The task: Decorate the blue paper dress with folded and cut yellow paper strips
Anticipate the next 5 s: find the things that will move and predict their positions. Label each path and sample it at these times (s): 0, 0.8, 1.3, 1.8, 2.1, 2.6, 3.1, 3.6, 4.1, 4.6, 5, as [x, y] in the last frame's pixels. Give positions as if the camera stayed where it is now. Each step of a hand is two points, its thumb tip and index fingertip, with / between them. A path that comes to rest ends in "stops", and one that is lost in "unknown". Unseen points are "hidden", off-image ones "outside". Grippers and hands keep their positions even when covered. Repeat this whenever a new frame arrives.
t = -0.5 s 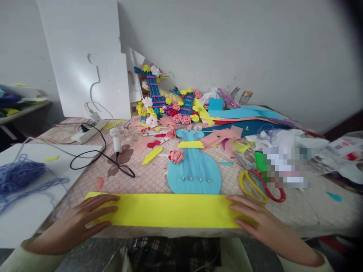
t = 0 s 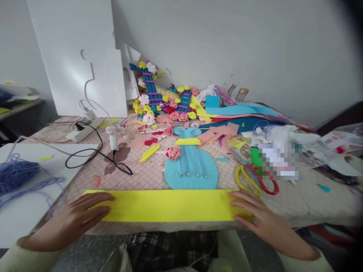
long thin translucent yellow strip: [167, 204] [170, 178] [156, 182] stops
small folded yellow strip: [149, 152] [149, 152] [149, 152] [149, 152] [149, 152] [149, 152] [152, 148] [191, 157] [213, 177] [210, 171] [210, 170]
left hand: [102, 217]/[112, 211] [113, 175]/[115, 168] [141, 215]/[150, 195] [133, 212]/[138, 193] [129, 192]/[132, 182] [151, 155]/[150, 152] [151, 152]/[149, 150] [181, 159]/[179, 162] [205, 174]/[206, 176] [201, 170]/[203, 172] [201, 169]/[202, 170]
right hand: [236, 218]/[230, 206] [230, 168]/[227, 165] [229, 191]/[225, 180] [227, 191]/[221, 186] [220, 190]/[215, 186] [231, 188]/[230, 182] [227, 189]/[223, 184] [232, 185]/[229, 182] [228, 178]/[225, 170] [226, 171]/[220, 165] [220, 171]/[218, 163]

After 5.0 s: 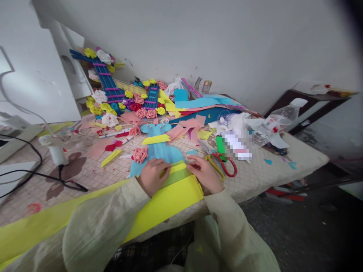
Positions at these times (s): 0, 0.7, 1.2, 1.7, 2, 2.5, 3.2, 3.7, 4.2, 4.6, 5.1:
small folded yellow strip: [177, 168] [172, 168] [172, 168] [171, 169] [171, 169] [171, 169] [168, 169] stops
left hand: [169, 168]/[171, 168] [159, 173]/[159, 171] [158, 173]/[158, 173] [157, 174]/[157, 173] [157, 174]/[157, 173] [157, 175]/[157, 174] [156, 176]/[157, 172] [154, 177]/[158, 170] [156, 175]/[157, 168] stops
right hand: [188, 166]/[186, 158] [189, 165]/[187, 159] [189, 165]/[187, 159] [191, 162]/[187, 158] [189, 164]/[187, 159] [186, 166]/[186, 160] [186, 164]/[186, 160] [186, 164]/[185, 159] [186, 164]/[185, 160] [186, 165]/[184, 161] [186, 166]/[184, 166]

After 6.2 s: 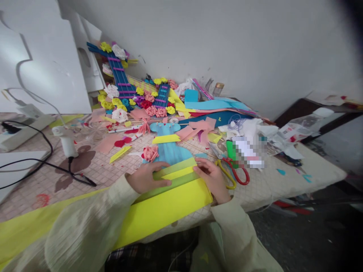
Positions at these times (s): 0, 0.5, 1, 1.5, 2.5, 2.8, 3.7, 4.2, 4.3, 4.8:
right hand: [195, 168]/[195, 161] [194, 166]/[193, 166] [196, 164]/[194, 166] [195, 163]/[193, 164] [197, 162]/[195, 163] [195, 165]/[194, 164] [193, 166]/[193, 167] [193, 166]/[193, 165] [195, 166]/[195, 161] [181, 131]/[178, 132]

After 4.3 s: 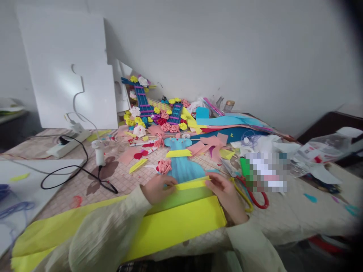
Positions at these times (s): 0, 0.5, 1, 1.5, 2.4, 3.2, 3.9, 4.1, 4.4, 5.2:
small folded yellow strip: [191, 184] [192, 186] [183, 187] [183, 187] [181, 188] [182, 188] [181, 189] [181, 189] [187, 188] [191, 183]
white marker with pink tip: hidden [144, 145] [144, 145] [144, 145] [143, 133] [145, 134] [142, 131] [141, 129] [151, 112] [222, 191]
right hand: [207, 181]/[207, 176] [193, 148]/[191, 148] [150, 154]/[149, 150] [149, 152]/[150, 149] [136, 132]/[134, 135] [138, 133]/[135, 135] [136, 134]/[134, 136] [132, 133]/[131, 135] [141, 116]/[143, 117] [209, 187]/[215, 184]

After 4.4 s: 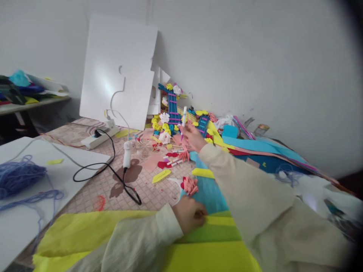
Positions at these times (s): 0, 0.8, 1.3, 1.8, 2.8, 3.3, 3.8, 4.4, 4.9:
small folded yellow strip: [220, 221] [225, 215] [226, 215] [226, 214] [224, 214] [222, 213] [224, 216] [210, 217] [207, 217]
white marker with pink tip: [184, 121] [254, 232] [259, 232] [258, 231] [259, 231] [259, 230] [286, 238] [246, 228] [246, 230]
left hand: [201, 219]/[207, 220] [211, 217]/[207, 217] [210, 217]/[206, 215] [211, 217]/[205, 214] [210, 216]/[206, 216] [210, 216]/[205, 216] [208, 216]/[205, 217] [206, 218]/[206, 216] [205, 217]/[207, 217]
right hand: [180, 126]/[181, 127] [247, 227]/[255, 225] [249, 220]/[260, 222] [249, 217]/[258, 222] [243, 214]/[253, 219] [242, 214]/[252, 219] [274, 212]/[261, 202] [222, 214]/[219, 218] [215, 216]/[216, 219]

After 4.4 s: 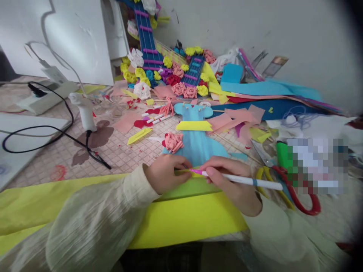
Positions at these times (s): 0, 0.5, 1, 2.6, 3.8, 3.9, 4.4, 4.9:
small folded yellow strip: [196, 174] [192, 174] [190, 173] [188, 174] [210, 173] [212, 173] [216, 153] [219, 143]
white marker with pink tip: [238, 179] [231, 179] [230, 181] [231, 181] [257, 174] [259, 173] [267, 170] [257, 161]
left hand: [190, 175]/[192, 173] [189, 175]/[192, 174] [189, 175]/[193, 174] [188, 175]/[194, 174] [191, 173]/[191, 174] [191, 173]/[191, 173] [191, 172]/[193, 165] [189, 168]/[193, 162]
right hand: [207, 170]/[203, 175] [200, 172]/[201, 176] stops

